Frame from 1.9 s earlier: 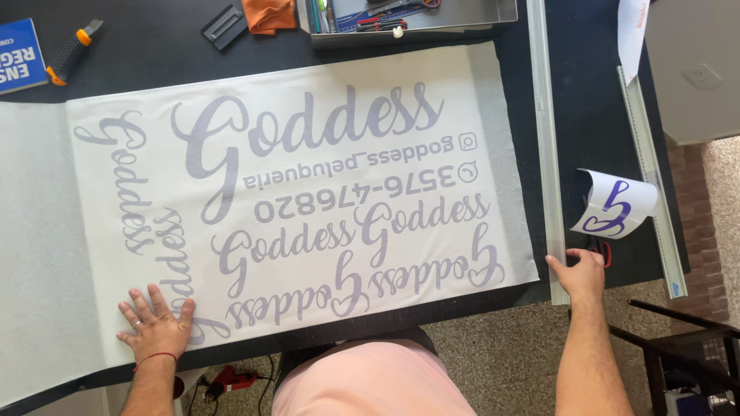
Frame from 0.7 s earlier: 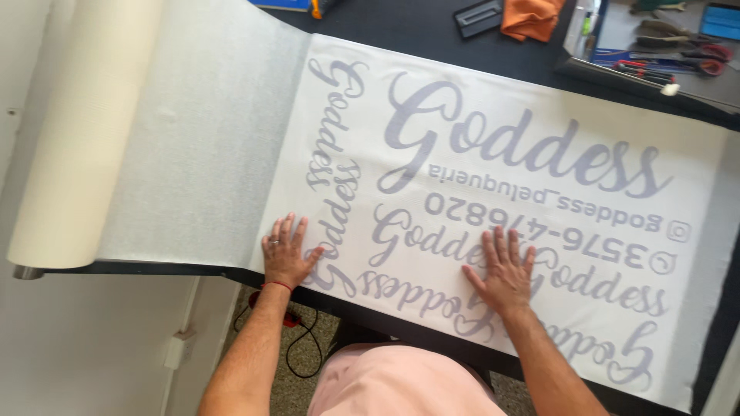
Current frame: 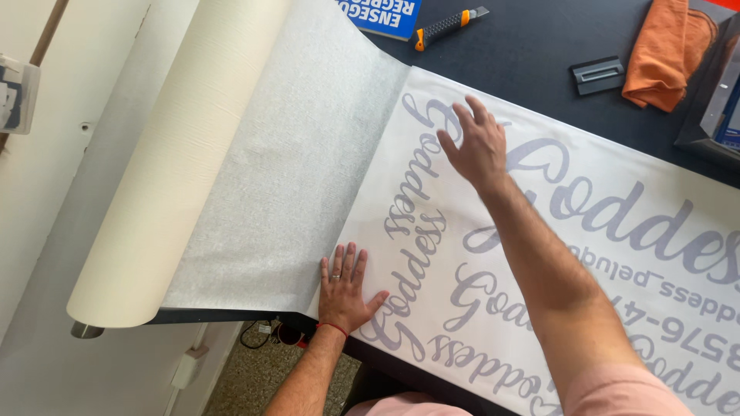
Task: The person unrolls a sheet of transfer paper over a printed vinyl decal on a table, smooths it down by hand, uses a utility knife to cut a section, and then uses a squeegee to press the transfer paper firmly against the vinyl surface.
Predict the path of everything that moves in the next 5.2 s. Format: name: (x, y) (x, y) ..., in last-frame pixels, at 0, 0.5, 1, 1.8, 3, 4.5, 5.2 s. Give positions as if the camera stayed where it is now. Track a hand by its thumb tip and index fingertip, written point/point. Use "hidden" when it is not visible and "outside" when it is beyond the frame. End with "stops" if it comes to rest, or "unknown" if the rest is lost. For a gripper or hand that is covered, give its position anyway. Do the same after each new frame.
orange and black utility knife: (449, 27) (459, 25) (441, 138) (380, 212) (395, 97) (353, 193) (311, 297)
left hand: (388, 294)/(366, 250) (391, 293)/(368, 249) (381, 298)/(359, 254) (392, 131)/(395, 132) (404, 83)/(410, 88) (394, 178)/(413, 132) (396, 170)/(412, 131)
right hand: (441, 134)/(454, 106) (407, 49)/(421, 35) (437, 167)/(453, 127) (364, 231)/(390, 205) (377, 123)/(399, 91) (326, 208)/(359, 183) (292, 333)/(315, 298)

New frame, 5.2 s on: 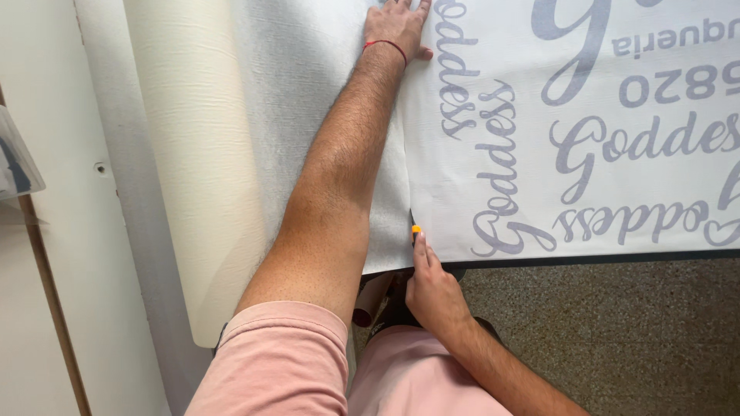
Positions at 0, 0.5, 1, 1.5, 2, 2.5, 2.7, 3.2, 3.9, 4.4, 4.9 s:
orange and black utility knife: (416, 237) (489, 274) (593, 147) (595, 148) (581, 159) stops
"Goddess" vinyl decal sheet: (613, 104) (613, 104) (639, 84) (642, 78) (548, 71) stops
cream roll of transfer paper: (197, 156) (197, 156) (197, 156) (197, 156) (135, 131) (154, 95) (154, 81) (182, 56) (149, 87) (166, 69) (165, 105)
left hand: (432, 58)/outside (431, 53)/(422, 1) (364, 89)/(339, 51) (318, 83)/(280, 50) (210, 103)/(132, 63) (175, 104)/(73, 73) (152, 96)/(81, 76) (82, 98)/(81, 92) (139, 149)/(62, 123) (120, 143)/(75, 121) (104, 164)/(74, 142)
right hand: (418, 280)/(421, 235) (492, 298)/(499, 257) (580, 154)/(613, 154) (584, 157)/(612, 153) (472, 173)/(484, 142) (283, 133)/(322, 120) (284, 116)/(306, 121) (305, 32)/(309, 36) (345, 41)/(311, 55) (351, 131)/(350, 125) (319, 132)/(322, 125)

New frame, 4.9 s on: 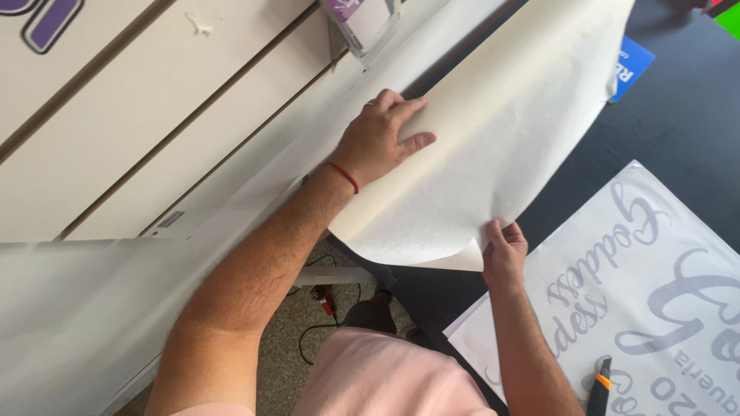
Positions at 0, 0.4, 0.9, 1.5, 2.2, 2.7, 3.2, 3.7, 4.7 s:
cream roll of transfer paper: (451, 116) (465, 115) (469, 112) (465, 101) (457, 120) (468, 120) (471, 108) (469, 110) (467, 113)
left hand: (433, 136)/(423, 101) (419, 201)/(397, 123) (421, 206)/(398, 124) (400, 187)/(394, 128) (414, 179)/(403, 152) (438, 213)/(388, 139) (402, 212)/(395, 134) (369, 243)/(380, 158) (369, 243)/(378, 157)
right hand: (495, 218)/(496, 214) (498, 221)/(493, 216) (553, 144)/(541, 151) (552, 142)/(538, 149) (535, 110)/(518, 119) (536, 107)/(517, 116) (539, 84)/(524, 97) (535, 45)/(580, 19) outside

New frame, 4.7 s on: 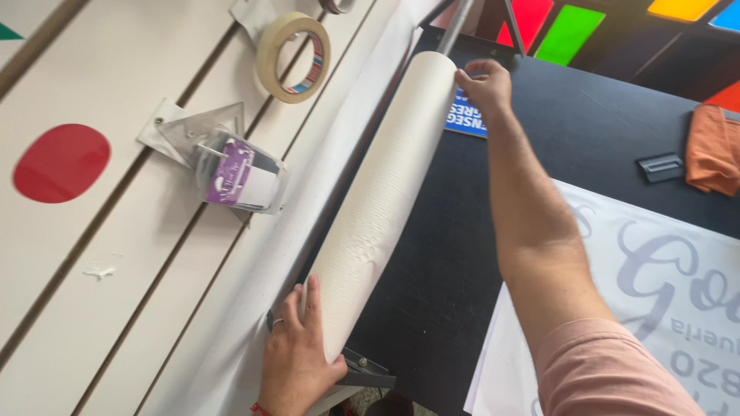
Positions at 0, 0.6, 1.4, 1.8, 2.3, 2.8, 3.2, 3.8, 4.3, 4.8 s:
orange and black utility knife: (631, 393) (631, 393) outside outside outside stops
black squeegee: hidden hidden (651, 156) (651, 156) (651, 156) (651, 156) (651, 156) (660, 167) (707, 252) (724, 415)
cream roll of transfer paper: (382, 196) (367, 209) stops
left hand: (339, 358)/(311, 278) (407, 362)/(385, 305) outside/(543, 367) outside/(565, 362) (609, 407)/(577, 348) (614, 409)/(591, 351) (610, 409)/(593, 350) (603, 405)/(583, 349) (607, 406)/(585, 356) outside/(725, 398)
right hand: (456, 72)/(466, 69) (569, 352)/(595, 333) outside outside outside outside outside (716, 175)/(721, 147) outside outside

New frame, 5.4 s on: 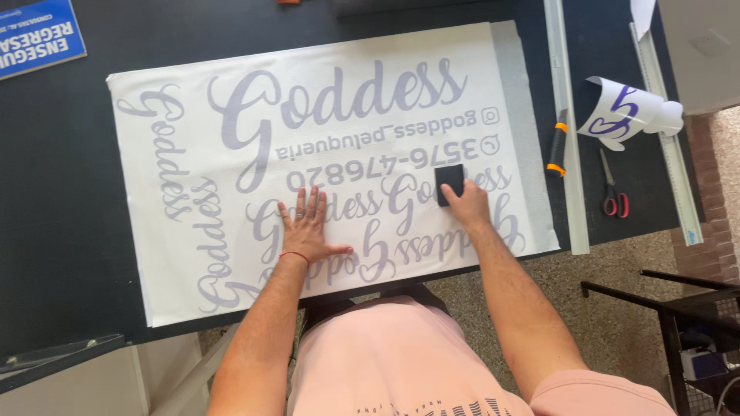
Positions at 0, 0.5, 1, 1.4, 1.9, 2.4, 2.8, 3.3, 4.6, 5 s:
black squeegee: (449, 184) (554, 171) (364, 218) (500, 195) (497, 194) (431, 217) (548, 209) (379, 241) (387, 250) (285, 269)
left hand: (350, 251)/(324, 194) (353, 251)/(324, 193) (365, 272)/(343, 207) (366, 271)/(344, 207) (368, 273)/(346, 208) (375, 280)/(350, 223) (374, 281)/(349, 224) (376, 289)/(352, 223) (399, 258)/(392, 265) (288, 276)/(273, 282)
right hand: (444, 185)/(457, 190) (550, 171)/(567, 176) (360, 224)/(376, 225) (490, 201)/(504, 206) (489, 202)/(503, 209) (425, 232)/(440, 234) (545, 213)/(563, 222) (383, 255)/(396, 254) (422, 271)/(414, 251) (392, 253)/(395, 218)

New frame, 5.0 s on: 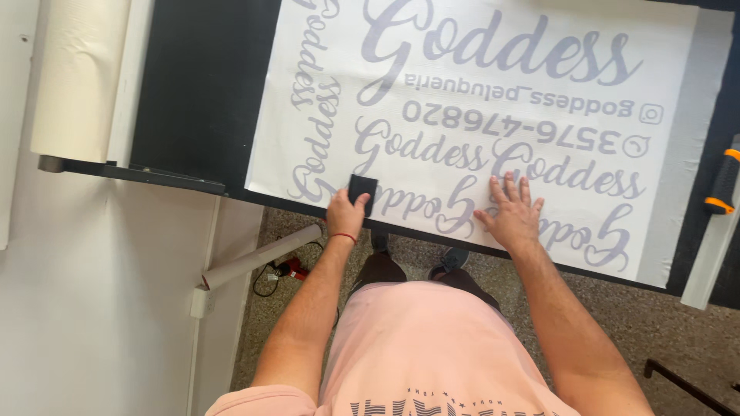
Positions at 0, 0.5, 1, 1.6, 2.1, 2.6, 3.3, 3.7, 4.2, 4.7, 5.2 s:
black squeegee: (362, 193) (241, 158) (448, 186) (296, 149) (218, 125) (419, 137) (236, 98) (452, 121) (370, 102) (256, 86) (433, 92)
left hand: (369, 192)/(352, 194) (245, 159)/(227, 161) (446, 190)/(435, 188) (311, 152)/(286, 155) (227, 130)/(205, 132) (423, 149)/(406, 146) (243, 102)/(224, 104) (458, 128)/(439, 128) (379, 105)/(360, 109) (265, 87)/(245, 94) (440, 99)/(422, 99)
right hand: (475, 211)/(491, 179) (474, 210)/(492, 179) (465, 182)/(478, 152) (465, 183)/(476, 154) (465, 183)/(477, 155) (467, 185)/(477, 156) (466, 186)/(478, 157) (480, 142)/(490, 116) (480, 145)/(487, 117) (481, 145)/(489, 118) (467, 113)/(480, 87)

